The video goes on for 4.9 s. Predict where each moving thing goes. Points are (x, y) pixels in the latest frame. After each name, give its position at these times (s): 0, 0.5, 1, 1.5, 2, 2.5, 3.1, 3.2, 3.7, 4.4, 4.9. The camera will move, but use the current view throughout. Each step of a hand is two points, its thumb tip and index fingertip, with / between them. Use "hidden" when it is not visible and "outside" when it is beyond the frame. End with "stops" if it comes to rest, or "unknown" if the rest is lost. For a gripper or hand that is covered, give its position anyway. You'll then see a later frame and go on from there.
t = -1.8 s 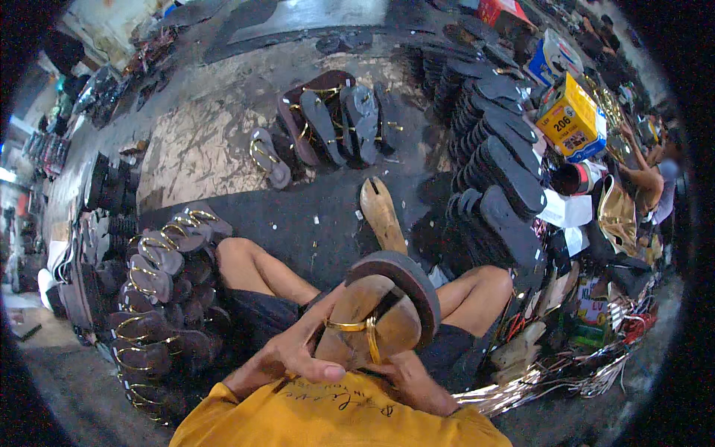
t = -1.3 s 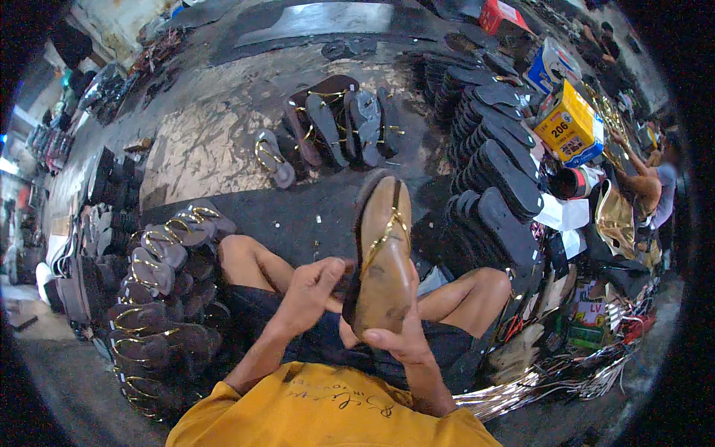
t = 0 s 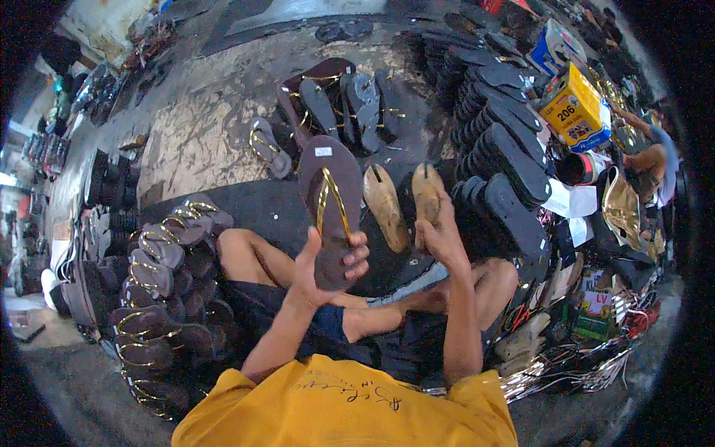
wooden shoe last: (385, 207) (385, 207) (385, 207) (385, 207) (385, 207) (385, 207) (344, 260) (333, 271) (319, 254) (323, 329) (359, 271)
brown flip-flop with gold straps: (331, 210) (393, 252) (137, 276) hidden hidden hidden hidden hidden hidden hidden hidden
brown flip-flop with gold straps: (364, 112) (364, 112) (368, 110) (271, 235) (358, 303) (356, 278) (262, 205) (270, 210) (304, 241) (337, 307) (361, 258)
left hand: (299, 223)/(348, 222) (371, 300)/(374, 279) (159, 296)/(157, 288) (277, 266)/(254, 231) (343, 302)/(352, 295) (327, 282)/(333, 260) (238, 174)/(243, 150) (246, 175)/(255, 150) (283, 242)/(308, 228) (289, 328)/(330, 318) (358, 308)/(327, 265)
right hand: (418, 223)/(438, 186) (384, 230)/(388, 164) (399, 125)/(405, 107) (383, 249)/(389, 233) (379, 305)/(373, 272) (354, 277)/(355, 257) (372, 310)/(381, 255) (361, 316)/(366, 263) (329, 309)/(341, 262) (365, 335)/(365, 358) (366, 307)/(355, 311)

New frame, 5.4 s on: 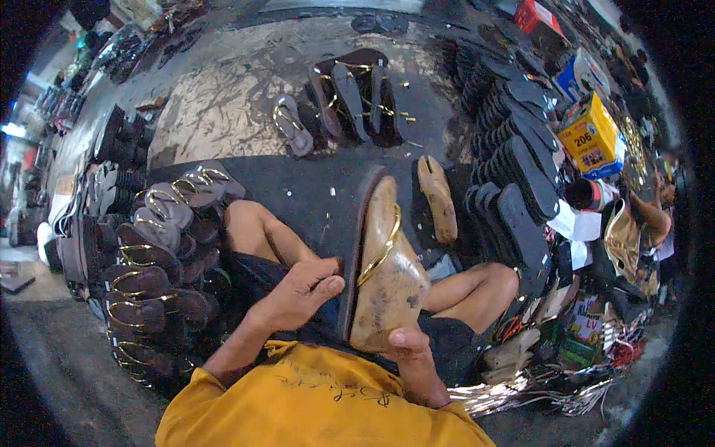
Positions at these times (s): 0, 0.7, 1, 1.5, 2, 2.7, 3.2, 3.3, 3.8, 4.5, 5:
wooden shoe last: (437, 198) (437, 198) (437, 198) (437, 198) (437, 198) (437, 198) (437, 198) (437, 198) (435, 194) (345, 235) (319, 270)
wooden shoe last: (388, 268) (357, 216) (365, 240) (400, 200) stops
brown flip-flop with gold straps: (360, 257) (350, 203) (304, 177) (339, 245) (123, 261) hidden hidden hidden hidden hidden hidden
brown flip-flop with gold straps: (377, 98) (377, 98) (377, 98) (399, 104) (419, 109) (384, 251) (394, 266) (399, 268) (325, 194) (331, 223) (339, 255)
left hand: (342, 280)/(332, 287) (323, 245)/(337, 231) (283, 201)/(275, 184) (306, 284)/(307, 269) (166, 281)/(171, 272) (368, 270)/(375, 256) (369, 270)/(387, 250) (367, 269)/(383, 249) (282, 147)/(285, 130) (322, 182)/(319, 164) (298, 251)/(327, 252)
right hand: (389, 332)/(366, 274) (338, 273)/(392, 218) (356, 267)/(393, 226) (372, 208)/(371, 197) (436, 132)/(445, 130) (412, 278)/(416, 245) (398, 270)/(405, 235) (395, 275)/(405, 246) (432, 222)/(452, 199) (353, 279)/(378, 242) (369, 278)/(357, 275)

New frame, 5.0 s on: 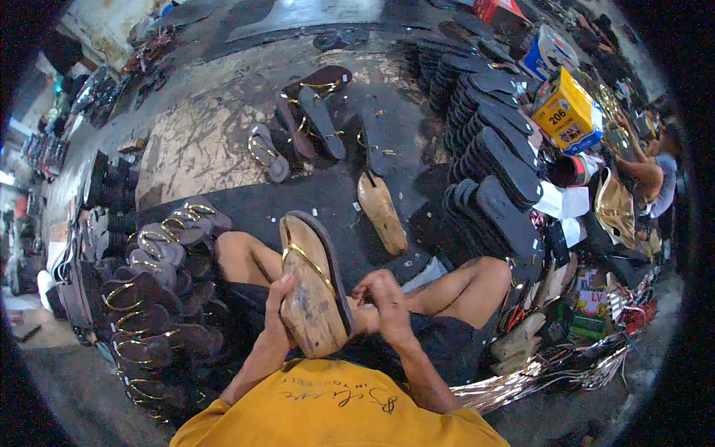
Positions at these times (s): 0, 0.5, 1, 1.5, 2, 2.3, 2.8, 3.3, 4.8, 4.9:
wooden shoe last: (311, 291) (335, 311) (353, 240) (380, 280) (358, 249) (355, 270) (414, 179) (414, 179) (421, 192) (420, 193)
brown flip-flop with gold straps: (326, 274) (359, 281) (354, 222) (345, 270) (344, 224) (307, 187) (385, 261) (111, 322) hidden hidden
brown flip-flop with gold straps: (374, 136) (374, 136) (374, 136) (374, 136) (374, 136) (374, 136) (374, 136) (368, 149) (304, 225) (305, 229)
left hand: (286, 275)/(315, 272) (305, 336)/(343, 290) (345, 249)/(338, 225) (329, 293)/(329, 305) (342, 246)/(366, 242) (292, 206)/(321, 205) (376, 295)/(402, 285) (145, 333)/(140, 329) (291, 216)/(301, 186) (285, 210)/(298, 179)
right hand: (360, 292)/(349, 291) (351, 319)/(344, 327) (336, 309)/(384, 257) (416, 317)/(367, 279) (347, 324)/(389, 236) (361, 305)/(405, 233) (390, 228)/(398, 177) (371, 166)/(392, 147) (413, 222)/(434, 200) (414, 224)/(434, 198)

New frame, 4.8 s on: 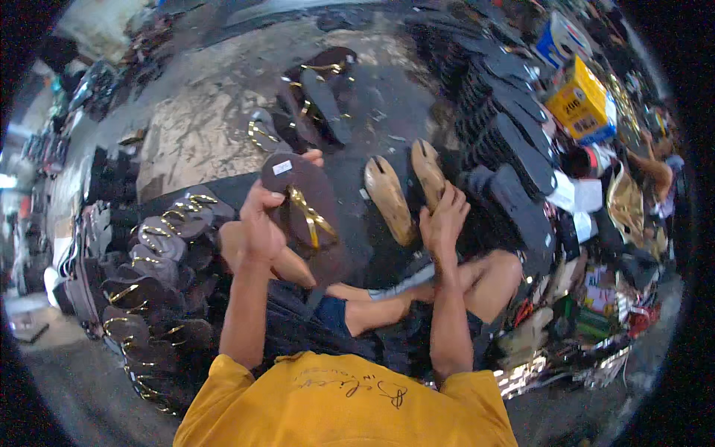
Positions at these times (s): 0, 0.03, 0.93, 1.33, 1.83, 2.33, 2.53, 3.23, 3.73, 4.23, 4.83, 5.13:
wooden shoe last: (429, 173) (428, 173) (344, 243) (336, 237) (316, 242) (322, 294) (320, 285) (379, 248) (340, 249) (363, 251) (420, 172) (420, 172)
brown flip-flop with gold straps: (305, 212) (306, 217) (285, 214) (309, 230) (320, 228) (349, 277) (352, 267) (358, 233) (323, 223) (322, 160) (401, 249) (315, 258)
brown flip-flop with gold straps: (325, 107) (325, 107) (325, 107) (325, 107) (325, 107) (325, 107) (325, 107) (325, 107) (325, 107) (325, 107) (325, 107) (340, 105)
left hand: (291, 203)/(301, 170) (285, 197)/(298, 163) (257, 185)/(257, 162) (284, 181)/(292, 166) (299, 246)/(323, 241) (283, 283)/(330, 272) (285, 319)/(338, 277) (332, 258)/(339, 263) (371, 273)/(388, 274) (304, 196)/(348, 196) (386, 311)/(404, 277) (301, 292)/(289, 267)
right hand: (421, 204)/(443, 181) (422, 207)/(443, 180) (373, 290)/(382, 246) (358, 285)/(369, 243) (331, 295)/(338, 260) (370, 305)/(368, 329) (363, 315)/(364, 336) (366, 332)/(398, 246) (341, 346)/(390, 243) (364, 303)/(419, 227) (399, 224)/(412, 155) (351, 234)/(330, 186)

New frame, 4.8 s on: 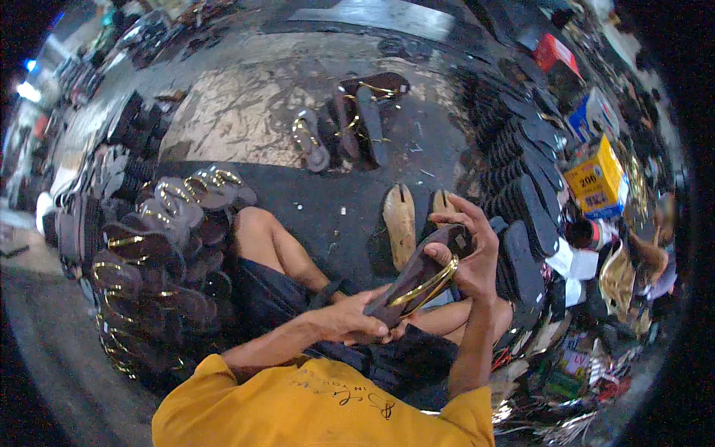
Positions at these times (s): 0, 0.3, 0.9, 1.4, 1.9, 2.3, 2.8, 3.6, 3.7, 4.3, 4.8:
wooden shoe last: (442, 205) (442, 205) (442, 205) (442, 205) (442, 205) (442, 205) (424, 250) (363, 242) (362, 239) (334, 277) (381, 308)
brown flip-flop with gold straps: (420, 277) (341, 265) (121, 285) hidden hidden hidden hidden hidden hidden hidden hidden
brown flip-flop with gold straps: (370, 125) (387, 130) (409, 137) (385, 282) (407, 297) (358, 253) (306, 199) (345, 237) (346, 226) (357, 266) (410, 288)
left hand: (388, 331)/(409, 304) (310, 295)/(305, 268) (180, 304)/(195, 291) (369, 285)/(383, 263) (382, 305)/(393, 284) (358, 256)/(372, 222) (277, 163)/(270, 145) (342, 197)/(339, 171) (343, 193)/(344, 169) (305, 254)/(338, 258) (361, 325)/(379, 272)
right hand: (421, 254)/(446, 198) (374, 253)/(368, 205) (424, 150)/(435, 148) (403, 281)/(421, 256) (395, 307)/(418, 273) (421, 261)/(443, 236) (431, 289)/(443, 265) (372, 289)/(389, 253) (364, 288)/(385, 253) (367, 290)/(351, 293) (379, 334)/(360, 321)

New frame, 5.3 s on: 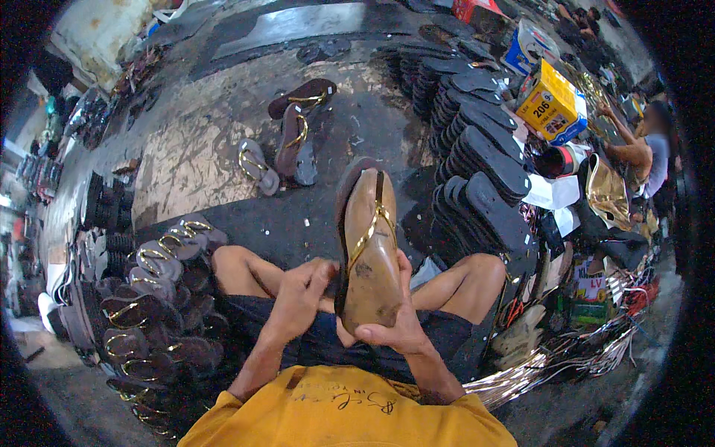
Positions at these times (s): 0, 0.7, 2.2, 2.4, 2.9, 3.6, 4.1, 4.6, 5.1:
wooden shoe last: (371, 255) (347, 254) (406, 202) (406, 202) (406, 202) (406, 202) (406, 202) (406, 202) (400, 208)
brown flip-flop with gold straps: (353, 240) (326, 236) (291, 277) (266, 287) (123, 366) hidden hidden hidden hidden
brown flip-flop with gold straps: (290, 141) (290, 141) (290, 141) (290, 141) (296, 139) (276, 249) (352, 286) (370, 294) (293, 229)
left hand: (333, 268)/(339, 265) (332, 257)/(353, 252) (275, 310)/(264, 291) (254, 321)/(243, 304) (149, 378)/(149, 372) (267, 259)/(263, 228) (338, 301)/(340, 278) (350, 298)/(355, 279) (247, 194)/(249, 179)
right hand: (354, 330)/(386, 255) (336, 329)/(370, 242) (306, 267)/(287, 227) (281, 270)/(272, 237) (276, 163)/(287, 135) (341, 307)/(329, 292) (355, 300)/(361, 267) (367, 295)/(364, 264) (403, 231)/(421, 211)

